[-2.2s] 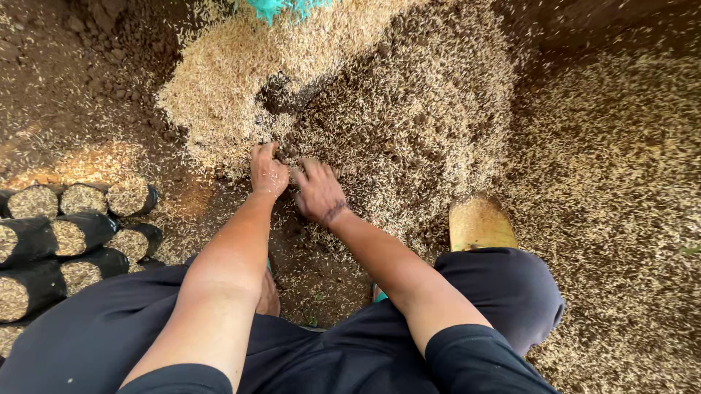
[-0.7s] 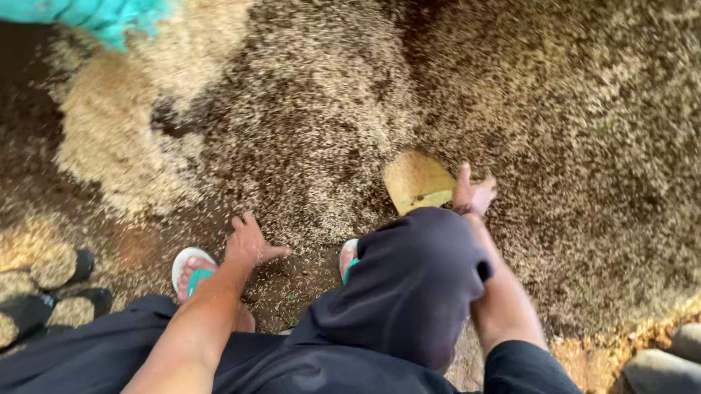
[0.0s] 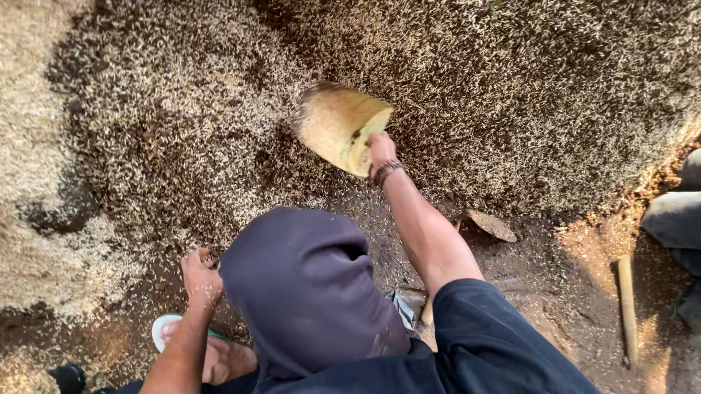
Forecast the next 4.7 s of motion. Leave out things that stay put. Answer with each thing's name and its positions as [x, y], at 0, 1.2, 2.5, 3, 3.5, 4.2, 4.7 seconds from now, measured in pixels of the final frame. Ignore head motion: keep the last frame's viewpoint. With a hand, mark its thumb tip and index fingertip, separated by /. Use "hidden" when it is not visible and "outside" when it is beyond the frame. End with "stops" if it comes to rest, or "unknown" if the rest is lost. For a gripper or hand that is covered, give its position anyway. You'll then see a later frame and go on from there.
yellow plastic scoop: [342, 129] [285, 168] [358, 176] [304, 202] [284, 206] [371, 52] [211, 111]
left hand: [226, 258]/[204, 247] [261, 146]/[225, 144] [198, 227]/[150, 236] [206, 208]/[176, 212] [249, 181]/[229, 173] [216, 226]/[175, 223] [242, 260]/[199, 231]
right hand: [367, 134]/[364, 133] [286, 154]/[286, 152] [381, 170]/[382, 164] [302, 193]/[316, 164] [276, 181]/[274, 176] [407, 27]/[413, 43] [230, 123]/[206, 77]

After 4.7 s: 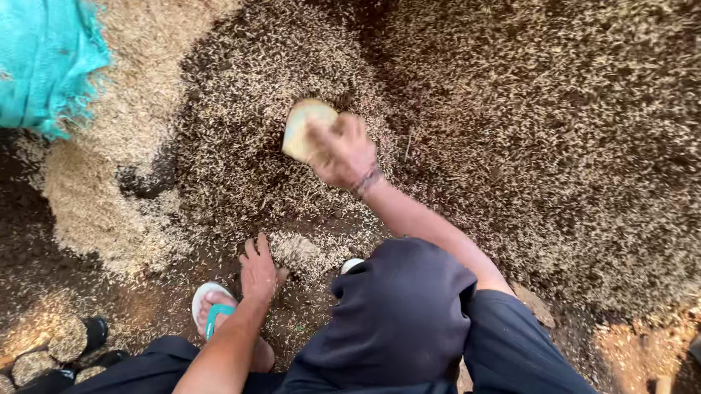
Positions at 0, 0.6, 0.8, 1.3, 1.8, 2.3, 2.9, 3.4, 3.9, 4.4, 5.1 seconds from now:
yellow plastic scoop: [308, 129] [405, 195] [368, 189] [353, 193] [493, 178] [501, 155] [389, 180] [360, 153] [409, 193] [394, 202] [335, 180]
left hand: [288, 271]/[258, 233] [250, 163]/[204, 146] [258, 149]/[223, 141] [309, 168]/[302, 148] [261, 197]/[252, 185] [268, 206]/[253, 195] [268, 224]/[231, 215] [300, 214]/[284, 190] [276, 195]/[271, 203] [238, 153]/[210, 152] [314, 164]/[300, 152]
right hand: [326, 147]/[325, 105] [420, 196]/[438, 177] [374, 178]/[381, 164] [362, 177]/[358, 179] [541, 196]/[507, 166] [558, 157]/[526, 138] [404, 171]/[429, 139] [359, 162]/[384, 114] [426, 196]/[453, 171] [412, 204]/[431, 180] [341, 173]/[346, 155]

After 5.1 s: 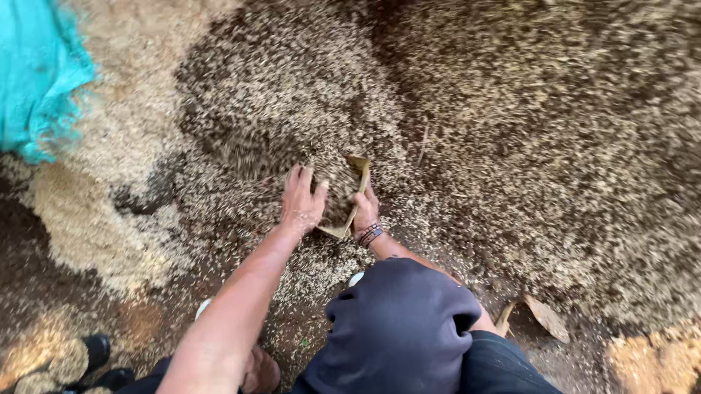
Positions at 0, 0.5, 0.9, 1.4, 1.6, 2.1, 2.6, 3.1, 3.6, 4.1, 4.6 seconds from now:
yellow plastic scoop: [346, 199] [434, 238] outside [415, 174] [358, 121] [327, 47] [381, 177] [382, 210] [349, 197] [536, 216] outside
left hand: [324, 183]/[308, 168] [258, 225]/[241, 210] [288, 232]/[270, 213] [305, 282]/[247, 253] [308, 299]/[248, 260] [296, 265]/[240, 229] [291, 259]/[237, 231] [266, 173]/[235, 146] [325, 174]/[317, 153] [264, 224]/[250, 203] [276, 238]/[252, 219]
right hand: [354, 192]/[358, 171] [473, 243]/[453, 230] outside [418, 178]/[466, 139] [355, 149]/[371, 109] [333, 82]/[333, 19] [387, 178]/[398, 154] [394, 207]/[397, 196] [362, 180]/[359, 180] [590, 232]/[587, 214] outside

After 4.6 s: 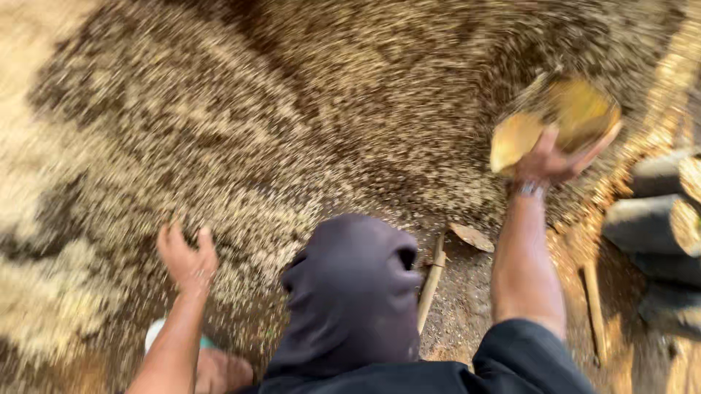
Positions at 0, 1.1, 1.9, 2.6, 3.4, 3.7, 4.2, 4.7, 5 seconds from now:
yellow plastic scoop: [553, 120] [41, 201] [158, 258] [218, 319] [240, 314] [249, 182] [228, 300] [270, 274] [312, 142]
left hand: [205, 229]/[175, 220] [7, 204]/[6, 226] [24, 280]/outside [18, 297]/outside [47, 273]/outside [26, 305]/outside [65, 329]/[2, 305] [101, 240]/[63, 211] [92, 212]/[56, 187]
right hand: [551, 132]/[617, 124] [96, 218]/[102, 213] [146, 244]/[174, 227] [202, 302]/[228, 284] [218, 295]/[244, 279] [242, 182]/[270, 181] [209, 310]/[224, 270] [263, 272]/[272, 242] [303, 149]/[328, 136]

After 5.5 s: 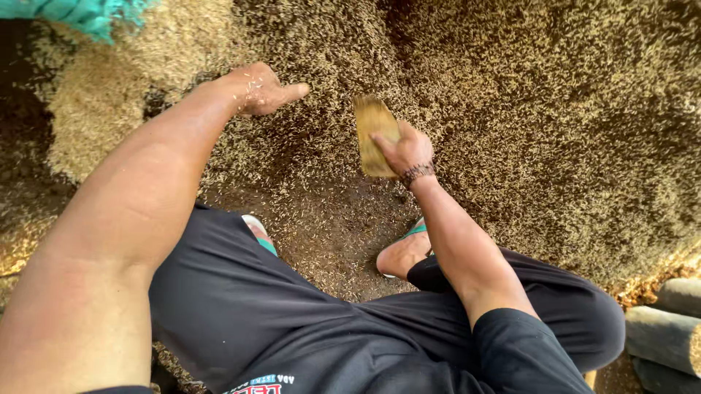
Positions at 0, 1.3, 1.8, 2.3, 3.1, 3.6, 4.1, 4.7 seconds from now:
yellow plastic scoop: [377, 137] [392, 159] [334, 118] outside [361, 129] [326, 110] [382, 109] [408, 114]
left hand: [307, 88]/[270, 94] [225, 109]/[195, 142] [249, 89]/[218, 122] [264, 84]/[247, 109] [248, 76]/[216, 95] [288, 87]/[254, 92] [278, 60]/[278, 65] [275, 109]/[271, 111]
right hand: [371, 139]/[388, 141] [403, 154]/[419, 139] [335, 115]/[359, 104] outside [370, 125]/[380, 115] [325, 102]/[326, 92] [414, 108]/[392, 90] [424, 102]/[441, 119]

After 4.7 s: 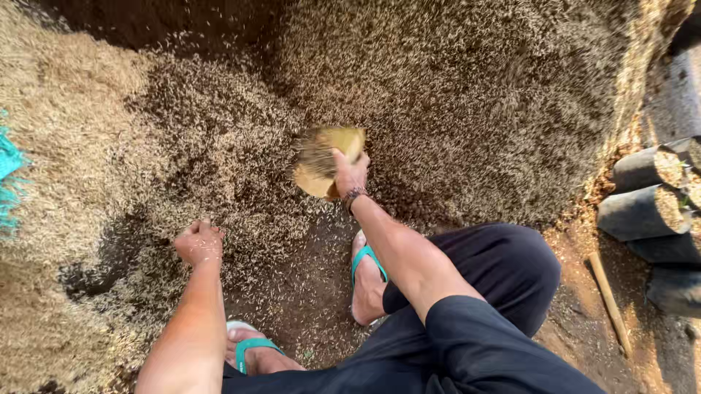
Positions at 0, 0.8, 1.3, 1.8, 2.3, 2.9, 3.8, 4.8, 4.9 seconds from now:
yellow plastic scoop: [329, 161] [224, 84] [191, 159] [192, 182] [164, 155] [332, 180] [228, 49] [307, 187] [286, 192]
left hand: [205, 217]/[202, 220] [219, 216]/[165, 250] [215, 219]/[160, 249] [205, 228]/[156, 252] [189, 205]/[151, 226] [178, 207]/[149, 236] [195, 189]/[186, 209] [187, 199]/[153, 230] [185, 194]/[158, 227]
right hand: [336, 146]/[360, 148] [235, 108]/[234, 48] [208, 165]/[188, 134] [205, 187]/[167, 171] [196, 164]/[141, 133] [342, 168]/[343, 164] [233, 77]/[234, 21] [312, 179]/[312, 180] [290, 188]/[287, 189]

